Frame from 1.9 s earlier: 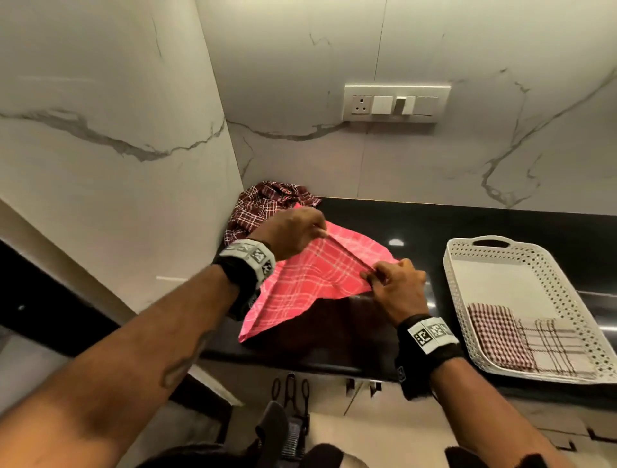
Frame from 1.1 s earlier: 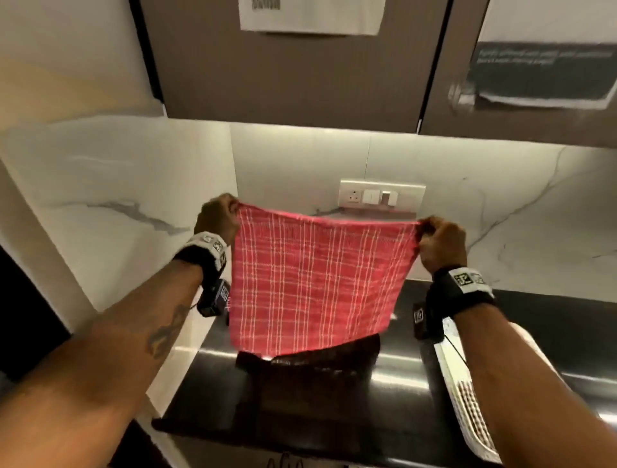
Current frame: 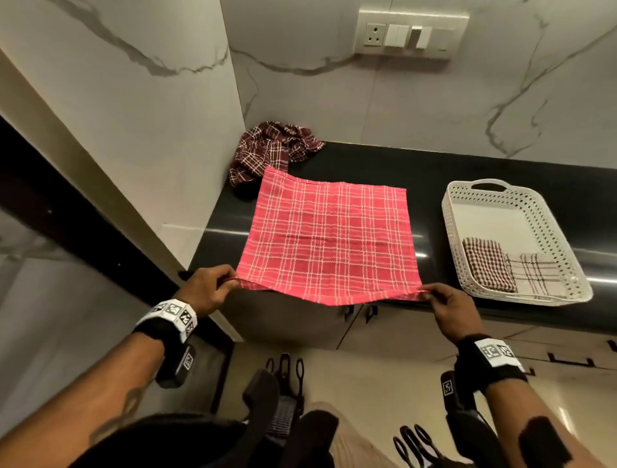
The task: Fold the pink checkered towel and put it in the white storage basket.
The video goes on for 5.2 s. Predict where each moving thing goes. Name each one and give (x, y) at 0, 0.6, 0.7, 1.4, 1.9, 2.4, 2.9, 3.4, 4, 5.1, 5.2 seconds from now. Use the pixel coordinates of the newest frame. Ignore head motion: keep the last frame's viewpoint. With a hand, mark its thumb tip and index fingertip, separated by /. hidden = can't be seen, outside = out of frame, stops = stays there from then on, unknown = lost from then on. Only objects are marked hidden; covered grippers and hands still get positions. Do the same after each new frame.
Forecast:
pink checkered towel: (330, 241) (328, 243) (328, 241) (327, 245) (326, 241) (327, 241) (326, 240) (326, 241) (327, 241) (342, 213) (343, 214)
left hand: (237, 284)/(235, 285) (243, 211)/(245, 212) (250, 203)/(251, 204) (257, 208)/(254, 205) (310, 228)/(315, 206) (292, 235)/(278, 212) (280, 253)/(270, 226) (317, 264)/(308, 239) (268, 246)/(263, 236) (309, 263)/(306, 258) (307, 276)/(303, 267)
right hand: (423, 297)/(417, 293) (425, 224)/(422, 220) (418, 214)/(415, 211) (401, 215)/(402, 217) (323, 230)/(330, 209) (370, 237)/(396, 220) (368, 260)/(389, 241) (333, 272)/(344, 248) (366, 257)/(380, 253) (357, 222)/(365, 209) (362, 247)/(368, 239)

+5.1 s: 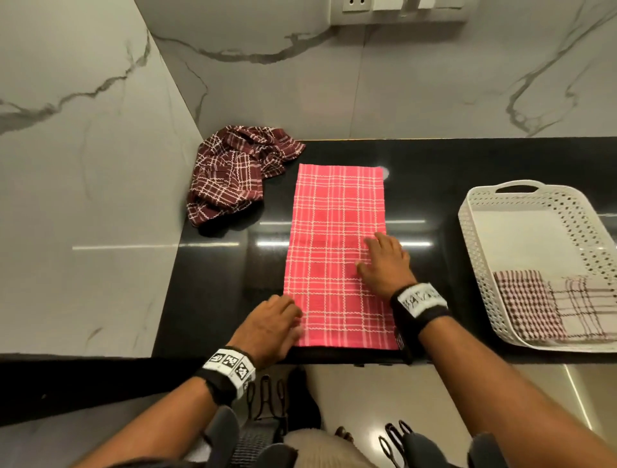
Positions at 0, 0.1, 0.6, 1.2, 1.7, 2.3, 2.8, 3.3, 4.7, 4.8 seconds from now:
pink checkered towel: (337, 253) (339, 256) (342, 278) (349, 339) (335, 286) (332, 279) (333, 276) (335, 279) (340, 317) (340, 312)
left hand: (304, 330)/(299, 320) (303, 348)/(297, 333) (302, 370)/(302, 365) (278, 415)/(285, 396) (285, 248)/(284, 244) (291, 236)/(289, 236) (328, 269)/(334, 238) (333, 300)/(327, 265) (284, 354)/(290, 337) (286, 333)/(287, 321)
right hand: (358, 262)/(365, 240) (368, 298)/(373, 282) (408, 379)/(397, 363) (428, 409)/(420, 403) (388, 241)/(383, 234) (380, 231)/(373, 233) (331, 272)/(331, 241) (333, 301)/(335, 269) (401, 354)/(383, 339) (396, 325)/(388, 327)

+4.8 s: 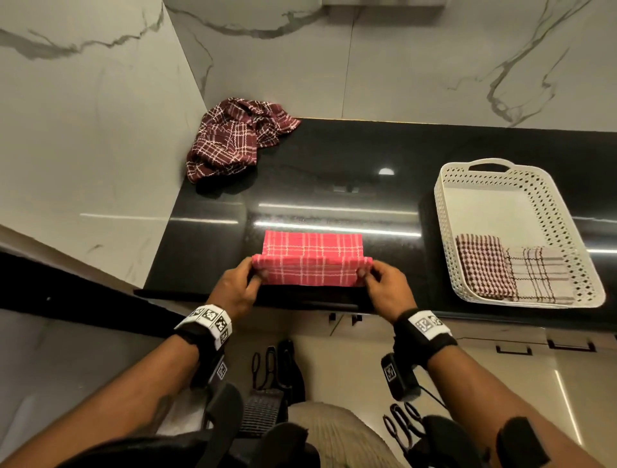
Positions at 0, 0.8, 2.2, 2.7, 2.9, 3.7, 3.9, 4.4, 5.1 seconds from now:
pink checkered towel: (312, 260) (312, 256) (316, 263) (318, 266) (319, 250) (323, 244) (324, 230) (324, 244) (422, 242)
left hand: (263, 274)/(265, 265) (271, 239)/(258, 246) (274, 299)/(299, 258) (289, 308)/(310, 276) (297, 275)/(302, 265) (304, 233)/(295, 221) (313, 245)/(320, 219) (322, 249)/(324, 211) (433, 216)/(423, 211)
right hand: (362, 273)/(355, 275) (360, 242)/(367, 248) (321, 313)/(325, 287) (332, 307)/(322, 277) (331, 272)/(324, 266) (337, 237)/(348, 235) (315, 248)/(328, 220) (323, 250)/(341, 222) (452, 243)/(459, 232)

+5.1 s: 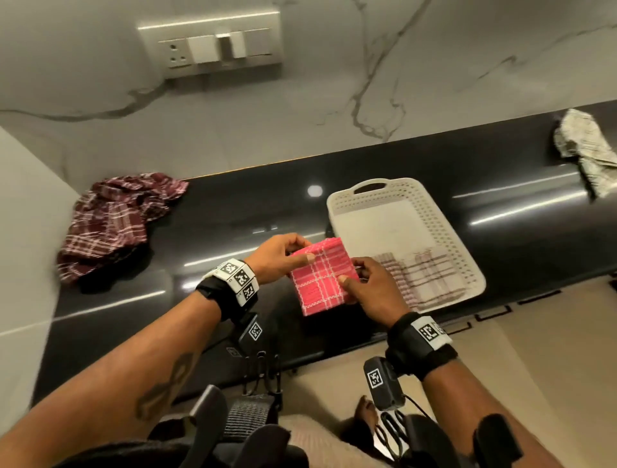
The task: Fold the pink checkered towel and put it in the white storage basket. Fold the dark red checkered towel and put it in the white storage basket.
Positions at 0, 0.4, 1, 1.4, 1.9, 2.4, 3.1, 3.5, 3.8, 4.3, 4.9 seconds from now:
pink checkered towel: (324, 276) (433, 272) (421, 272) (433, 269) stops
dark red checkered towel: (111, 224) (111, 224) (111, 224) (111, 224) (121, 217) (117, 222) (194, 310) (203, 314) (206, 332) (236, 337) (204, 335)
left hand: (314, 259)/(308, 253) (424, 256)/(417, 247) (418, 243)/(407, 234) (238, 230)/(239, 228) (93, 269)/(102, 239) (121, 241)/(123, 237) (208, 384)/(203, 371) (204, 401)/(200, 393) (243, 395)/(231, 418) (180, 296)/(194, 294) (126, 249)/(133, 253)
right hand: (338, 279)/(343, 265) (464, 269)/(462, 263) (443, 262)/(446, 245) (284, 266)/(285, 248) (196, 321)/(193, 283) (197, 323)/(195, 287) (238, 352)/(230, 351) (256, 315)/(253, 316) (243, 310)/(241, 302) (221, 314)/(225, 309) (177, 352)/(174, 352)

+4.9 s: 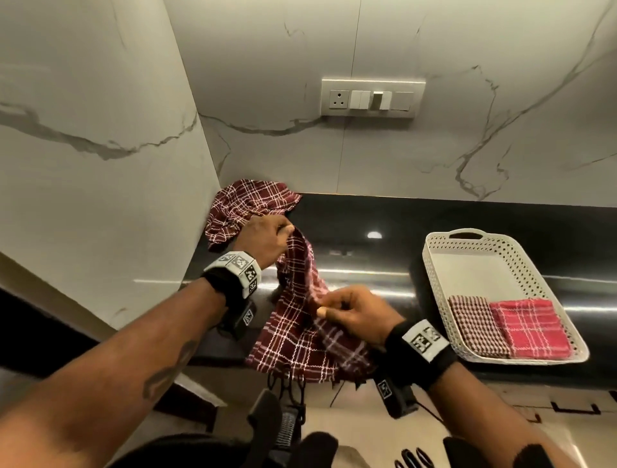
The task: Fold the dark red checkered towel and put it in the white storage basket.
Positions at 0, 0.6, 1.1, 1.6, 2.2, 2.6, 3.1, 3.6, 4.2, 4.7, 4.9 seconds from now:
dark red checkered towel: (304, 318) (308, 326) (316, 299) (291, 234) (293, 234) (308, 307) (309, 322) (311, 307) (310, 314) (310, 312) (304, 311)
left hand: (291, 226)/(291, 231) (333, 273)/(334, 261) (282, 262)/(282, 263) (225, 163)/(233, 161) (198, 273)/(206, 263) (206, 377)/(218, 370) (195, 368)/(202, 365) (231, 261)/(229, 261) (233, 266)/(231, 263) (296, 292)/(299, 266) (273, 290)/(265, 261)
right hand: (319, 310)/(315, 310) (332, 278)/(324, 245) (394, 233)/(392, 233) (393, 185)/(397, 186) (427, 268)/(418, 260) (407, 377)/(397, 375) (421, 372)/(415, 371) (390, 269)/(389, 266) (385, 270)/(384, 271) (297, 294)/(307, 266) (323, 293)/(346, 268)

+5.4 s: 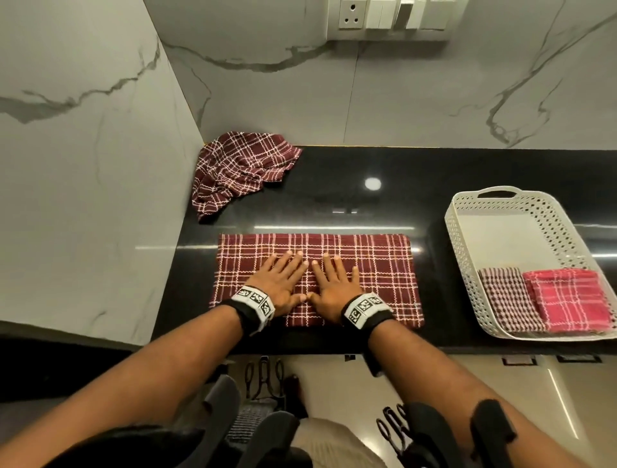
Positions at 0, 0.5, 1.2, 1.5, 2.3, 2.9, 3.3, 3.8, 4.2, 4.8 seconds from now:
dark red checkered towel: (314, 278) (312, 281) (312, 286) (314, 287) (334, 252) (341, 266) (343, 277) (353, 342) (338, 287) (336, 281)
left hand: (308, 291)/(305, 260) (273, 299)/(261, 264) (246, 333)/(230, 299) (243, 295)/(240, 285) (321, 337)/(332, 321) (291, 368)/(295, 343) (291, 357)/(299, 352) (288, 378)/(296, 362) (297, 247)/(300, 243) (296, 237)/(295, 236)
right hand: (306, 293)/(315, 261) (345, 299)/(365, 268) (381, 335)/(408, 302) (348, 306)/(367, 297) (328, 227)/(341, 204) (382, 377)/(377, 348) (402, 362)/(394, 357) (429, 390)/(423, 386) (384, 249)/(381, 249) (378, 238)/(377, 241)

